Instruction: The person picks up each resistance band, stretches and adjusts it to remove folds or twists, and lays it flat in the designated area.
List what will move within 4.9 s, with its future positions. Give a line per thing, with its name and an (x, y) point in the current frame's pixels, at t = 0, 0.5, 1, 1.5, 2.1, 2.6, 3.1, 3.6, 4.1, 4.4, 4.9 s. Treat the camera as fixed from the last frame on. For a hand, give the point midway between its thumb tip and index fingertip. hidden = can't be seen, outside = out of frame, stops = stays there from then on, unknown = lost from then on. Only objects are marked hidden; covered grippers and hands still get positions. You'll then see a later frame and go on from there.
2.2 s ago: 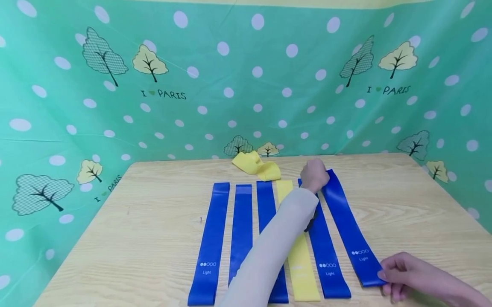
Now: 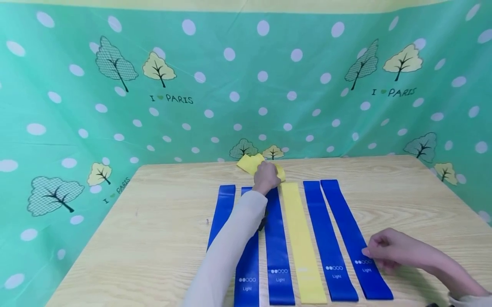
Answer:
yellow resistance band: (254, 165) (249, 164) (264, 165) (252, 164) (258, 175) (259, 175) (258, 179) (259, 181) (263, 178) (261, 173) (260, 158)
left hand: (274, 180) (266, 168) (262, 160) (270, 174) (262, 191) (258, 191) (258, 197) (254, 189) (259, 167) (258, 155) (257, 132)
right hand: (370, 259) (350, 250) (312, 227) (280, 177) (269, 186) (269, 184) (265, 183) (265, 183) (265, 174) (266, 155) (269, 134)

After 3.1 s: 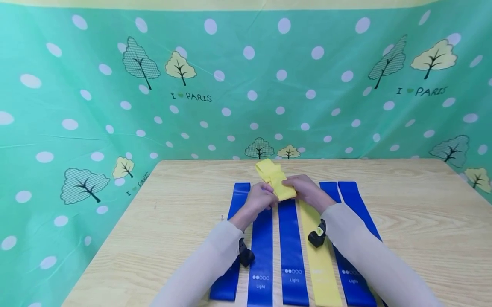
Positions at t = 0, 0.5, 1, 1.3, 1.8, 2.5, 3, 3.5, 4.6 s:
yellow resistance band: (274, 177) (276, 180) (280, 177) (278, 172) (278, 157) (285, 153) (287, 146) (299, 156) (327, 183)
left hand: (273, 196) (269, 188) (274, 166) (274, 154) (274, 131) (287, 133) (279, 120) (298, 132) (319, 209)
right hand: (280, 182) (280, 182) (281, 173) (283, 154) (287, 133) (291, 123) (297, 106) (306, 92) (341, 115)

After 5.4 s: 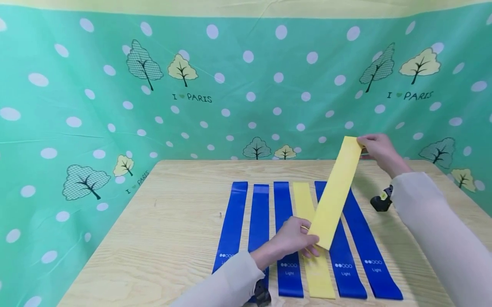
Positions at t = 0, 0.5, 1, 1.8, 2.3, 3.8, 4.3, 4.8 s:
yellow resistance band: (337, 191) (340, 186) (337, 173) (333, 185) (351, 200) (385, 231) (386, 233) (388, 234)
left hand: (320, 241) (311, 232) (292, 205) (273, 196) (301, 223) unknown
right hand: (357, 137) (368, 139) unknown

